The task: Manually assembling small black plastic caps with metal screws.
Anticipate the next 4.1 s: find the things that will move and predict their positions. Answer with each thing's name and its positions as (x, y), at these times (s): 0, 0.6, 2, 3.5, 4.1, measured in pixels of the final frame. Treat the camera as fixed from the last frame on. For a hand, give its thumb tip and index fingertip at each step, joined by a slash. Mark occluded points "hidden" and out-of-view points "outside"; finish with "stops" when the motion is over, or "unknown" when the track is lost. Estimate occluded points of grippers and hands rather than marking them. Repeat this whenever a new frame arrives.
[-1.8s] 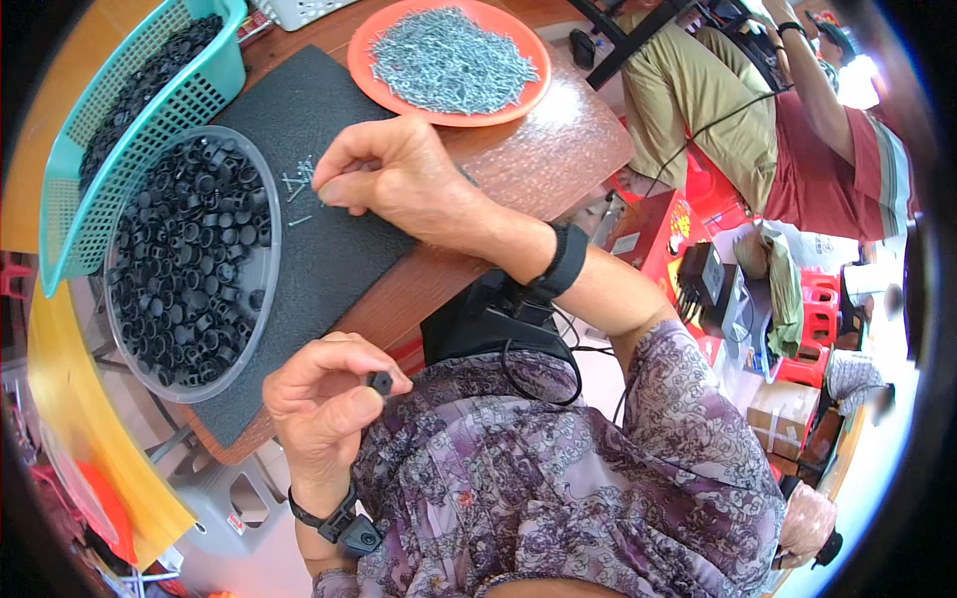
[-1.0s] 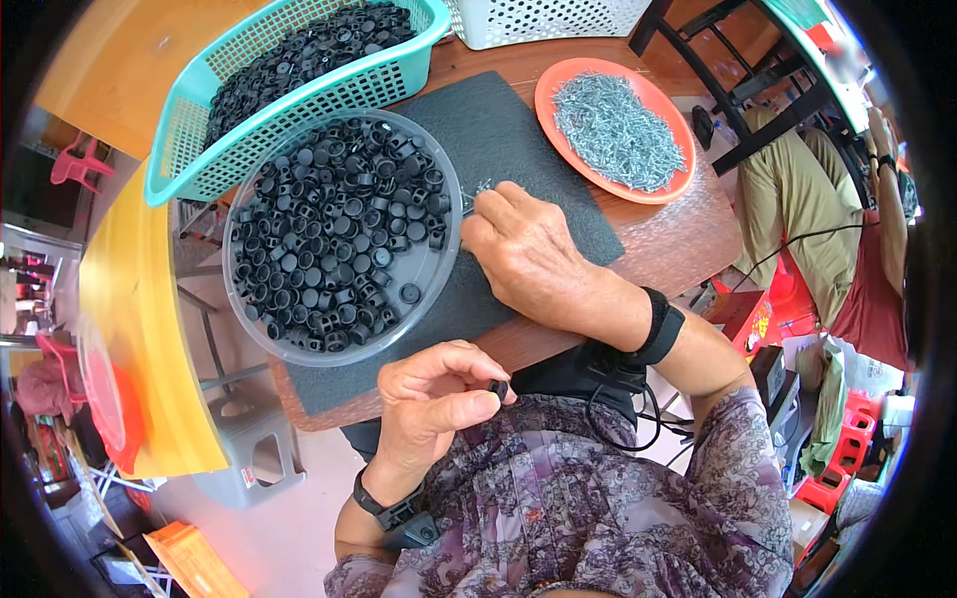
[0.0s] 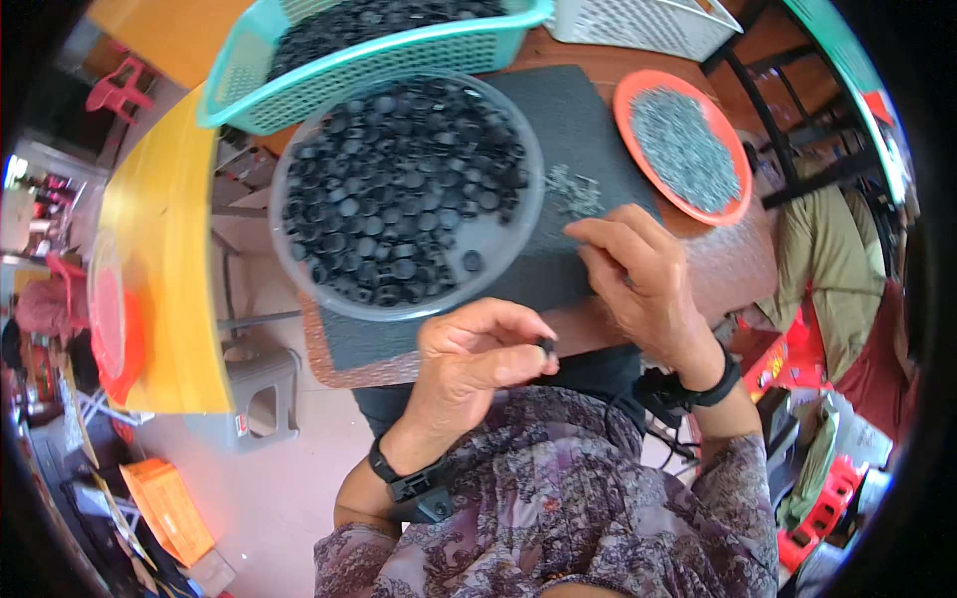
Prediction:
small black plastic plug: (546, 347) (548, 318) (543, 320) (393, 317) (448, 302)
small metal screw: hidden (566, 318) hidden (409, 313) (464, 297)
left hand: (538, 356)/(542, 332) (539, 331)/(538, 297) (549, 336)/(537, 297) (383, 335)/(388, 304) (452, 327)/(433, 285)
right hand: (598, 252)/(588, 224) (581, 319)/(582, 304) (561, 325)/(579, 309) (475, 248)/(477, 242) (496, 292)/(516, 258)

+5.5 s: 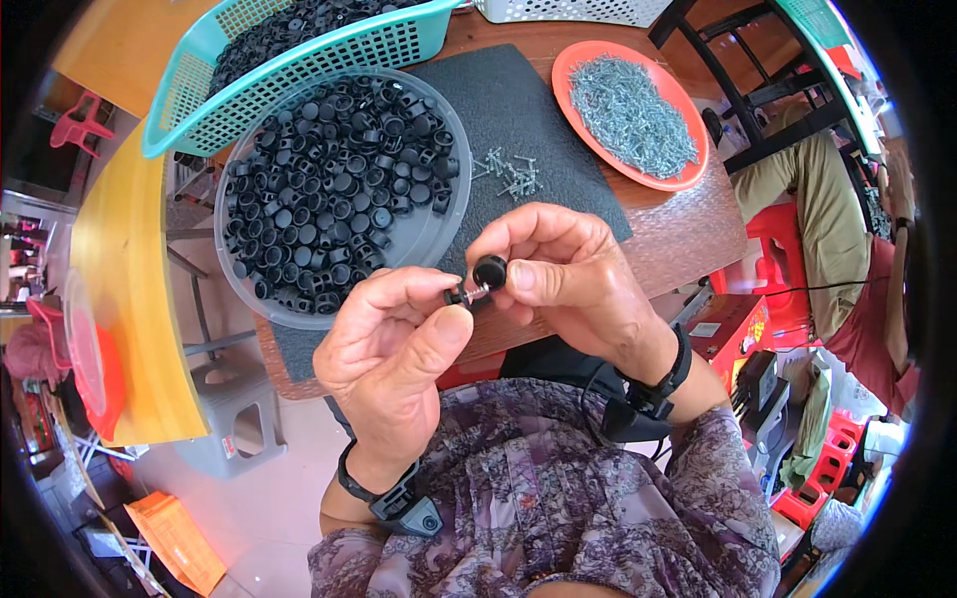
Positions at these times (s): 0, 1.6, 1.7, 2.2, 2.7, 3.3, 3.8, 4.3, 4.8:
small black plastic plug: (456, 296) (476, 311) (478, 311) (486, 315) (488, 308) (496, 321) (507, 306) hidden hidden
round black plastic cap: (489, 272) (483, 291) (483, 291) (491, 303) (494, 298) (500, 312) (512, 297) (549, 62) hidden
left hand: (458, 319)/(432, 279) (494, 322)/(462, 271) (495, 322)/(463, 270) (503, 326)/(476, 288) (508, 325)/(481, 285) (522, 338)/(481, 296) (533, 315)/(485, 291) (444, 290)/(404, 237) (371, 253)/(355, 220)
right hand: (508, 272)/(481, 249) (503, 288)/(494, 273) (503, 289)/(493, 274) (509, 297)/(507, 292) (508, 294)/(509, 290) (512, 312)/(511, 299) (528, 315)/(518, 288) (567, 51)/(551, 57) outside

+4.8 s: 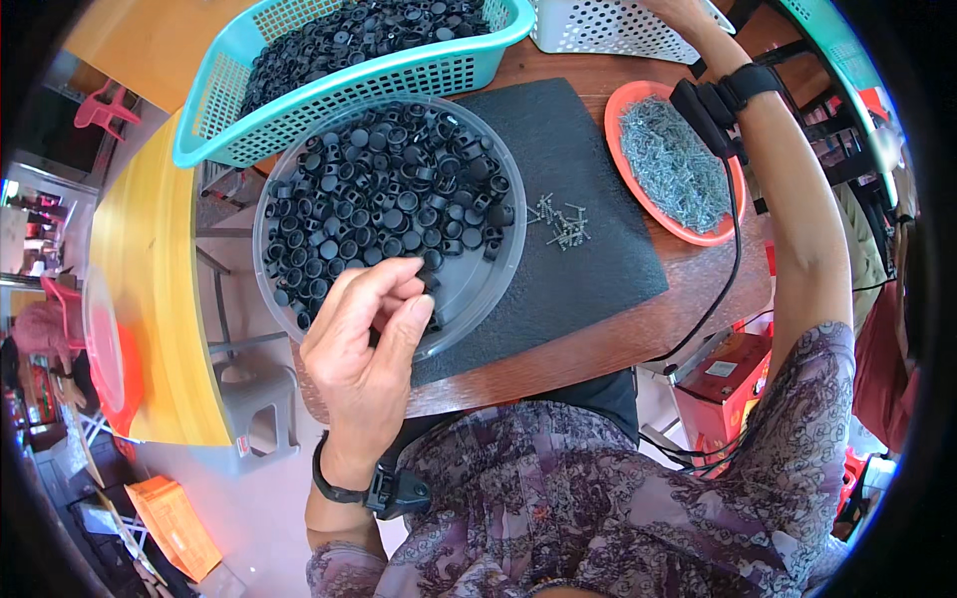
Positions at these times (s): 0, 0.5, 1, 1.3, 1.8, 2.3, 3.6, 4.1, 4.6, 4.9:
small black plastic plug: hidden hidden hidden hidden (444, 276) (475, 308) (541, 348) stops
round black plastic cap: hidden hidden hidden hidden (459, 273) (519, 292) (536, 298) stops
left hand: (420, 295)/(406, 262) (424, 260)/(443, 214) (434, 241)/(434, 219) (440, 245)/(439, 221) (460, 295)/(448, 259) (490, 324)/(469, 298) (547, 359)/(527, 330) (548, 359)/(528, 328) (539, 360)/(527, 322) (538, 362)/(528, 319)
right hand: outside (593, 192)/(588, 180) (593, 226)/(591, 217) (592, 241)/(589, 230) (500, 285)/(490, 256) (528, 298)/(526, 275) (579, 312)/(588, 306) (578, 230)/(566, 221) (582, 280)/(574, 263) (573, 340)/(573, 325)

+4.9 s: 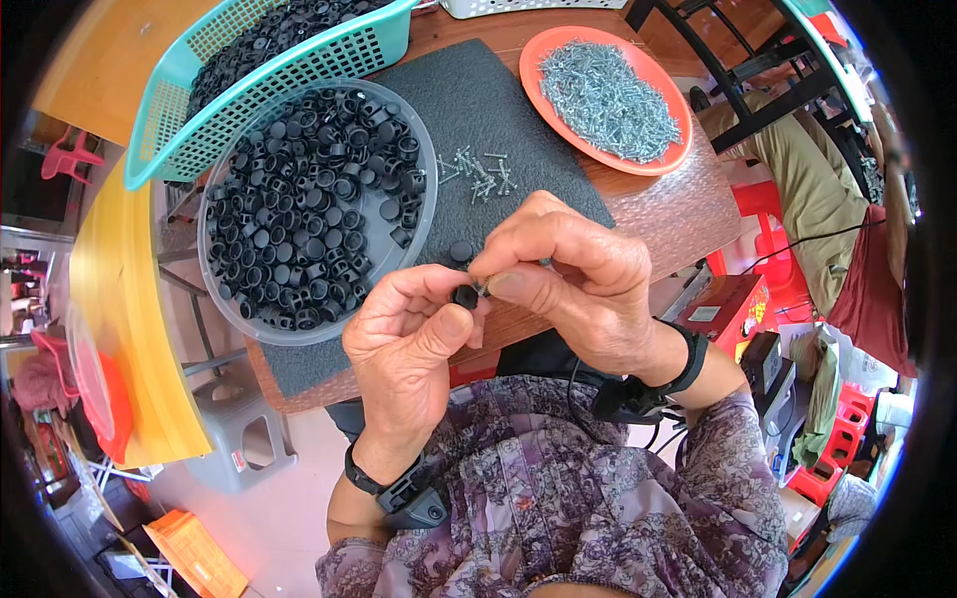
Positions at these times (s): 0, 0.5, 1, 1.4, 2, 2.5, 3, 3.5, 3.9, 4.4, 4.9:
small black plastic plug: (465, 298) (462, 300) (469, 299) (472, 303) (460, 324) (452, 304) (454, 300) (454, 303) (462, 308) (473, 313) (482, 322)
round black plastic cap: (462, 251) (462, 251) (462, 251) (462, 251) (468, 268) (474, 284) (479, 284) (473, 290) (472, 296) (478, 301) (484, 311)
small metal screw: (480, 287) (473, 295) (477, 296) (476, 307) (475, 321) (466, 299) (468, 296) (466, 297) hidden hidden hidden
left hand: (459, 315)/(451, 274) (461, 317)/(450, 277) (467, 321)/(455, 279) (472, 318)/(461, 288) (461, 334)/(445, 307) (451, 320)/(432, 292) (463, 323)/(434, 291) (468, 314)/(438, 289) (479, 317)/(444, 287) (488, 325)/(457, 283) (499, 331)/(475, 298)
right hand: (496, 288)/(489, 270) (495, 297)/(490, 279) (499, 299)/(496, 276) (506, 315)/(487, 284) (479, 269)/(463, 239) (491, 296)/(472, 265) (495, 284)/(471, 265) (490, 295)/(467, 272) (491, 302)/(468, 279) (496, 303)/(486, 285) (502, 310)/(492, 300)

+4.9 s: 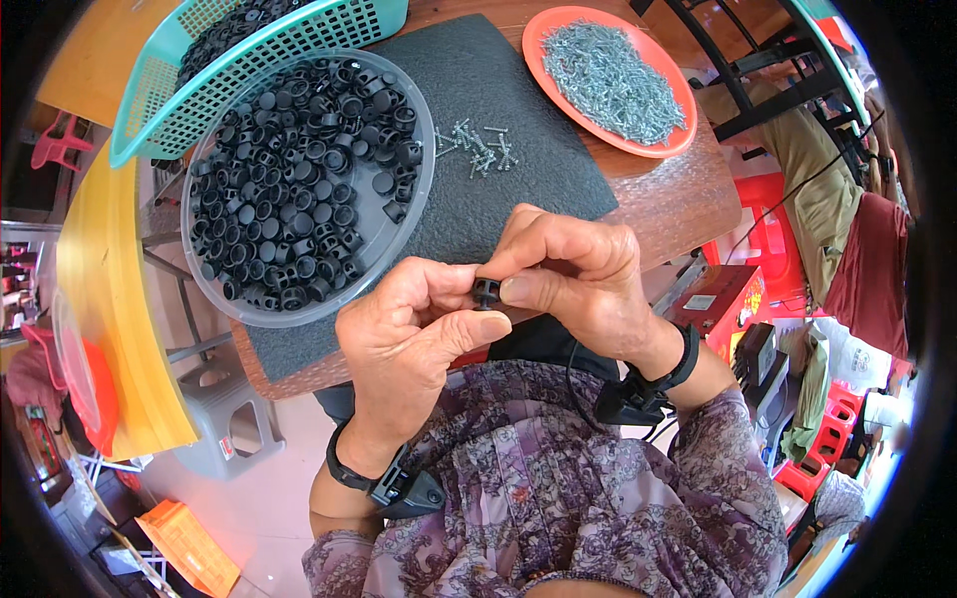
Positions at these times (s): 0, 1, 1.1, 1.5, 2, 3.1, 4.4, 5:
round black plastic cap: (486, 290) (490, 303) (493, 301) (540, 125) hidden hidden hidden hidden
left hand: (501, 312)/(476, 276) (525, 316)/(466, 300) (528, 319)/(471, 305) (451, 284)/(424, 261) (262, 224)/(253, 187) (277, 274)/(282, 257) (361, 294)/(340, 250) (348, 268)/(342, 217)
right hand: (504, 290)/(494, 279) (503, 296)/(498, 290) (511, 299)/(502, 290) (555, 126)/(551, 111) outside (443, 102)/(421, 88) (487, 164)/(464, 141) (502, 179)/(481, 152)

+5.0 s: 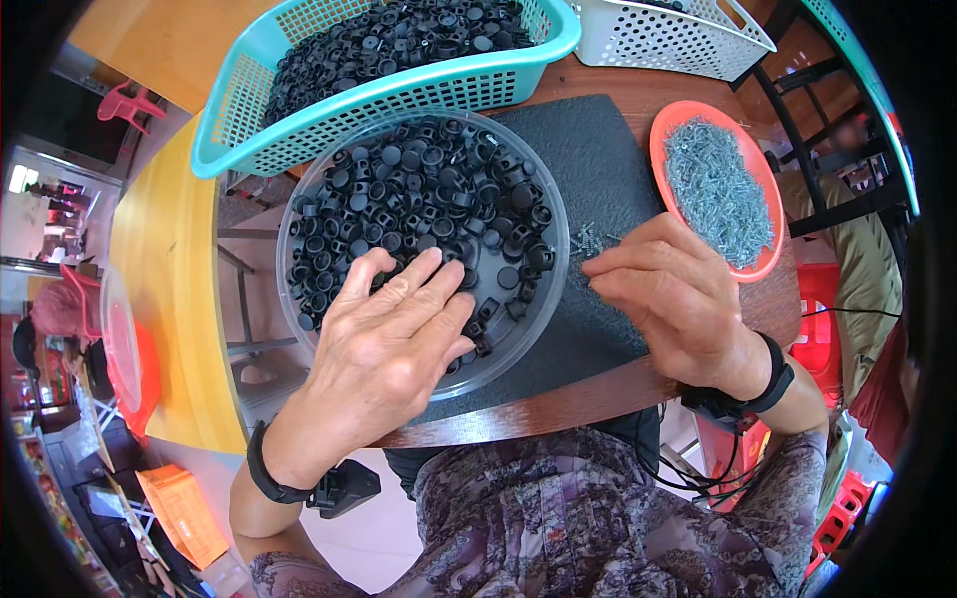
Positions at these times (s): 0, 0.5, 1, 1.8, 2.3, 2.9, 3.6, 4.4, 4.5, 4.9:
left hand: (457, 347)/(463, 304) (454, 334)/(457, 293) (417, 259)/(433, 227) (373, 262)/(393, 247) (401, 288)/(426, 263) (397, 286)/(408, 271) (417, 256)/(404, 258) (399, 253)/(395, 245) (398, 253)/(394, 246) (406, 255)/(395, 258)

